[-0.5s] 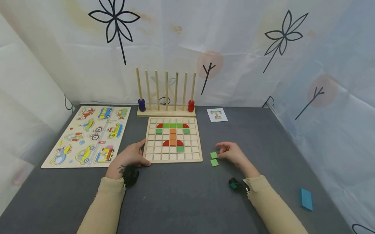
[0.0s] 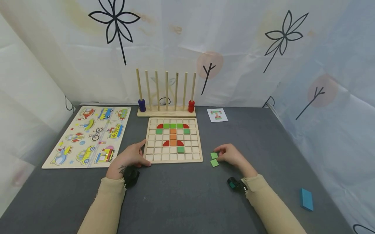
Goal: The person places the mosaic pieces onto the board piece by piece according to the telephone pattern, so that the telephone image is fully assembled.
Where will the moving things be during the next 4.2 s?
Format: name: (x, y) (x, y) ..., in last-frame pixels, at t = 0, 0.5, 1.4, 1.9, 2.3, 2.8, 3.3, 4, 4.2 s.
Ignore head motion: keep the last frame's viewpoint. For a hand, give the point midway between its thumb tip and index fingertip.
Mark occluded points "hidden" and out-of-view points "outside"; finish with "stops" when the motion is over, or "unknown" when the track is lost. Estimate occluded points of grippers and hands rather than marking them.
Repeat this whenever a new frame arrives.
green square mosaic tile: (214, 155) (210, 145) (174, 145) (173, 149) stops
right hand: (215, 157) (210, 148) (174, 147) (172, 149) (172, 150) (185, 146) (213, 157) (214, 164) (214, 165)

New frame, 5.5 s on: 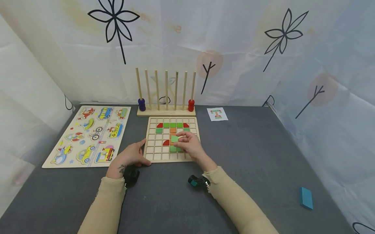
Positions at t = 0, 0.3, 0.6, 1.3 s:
green square mosaic tile: (174, 139) (166, 143) (166, 148) (165, 148)
right hand: (174, 141) (165, 145) (164, 148) (163, 150)

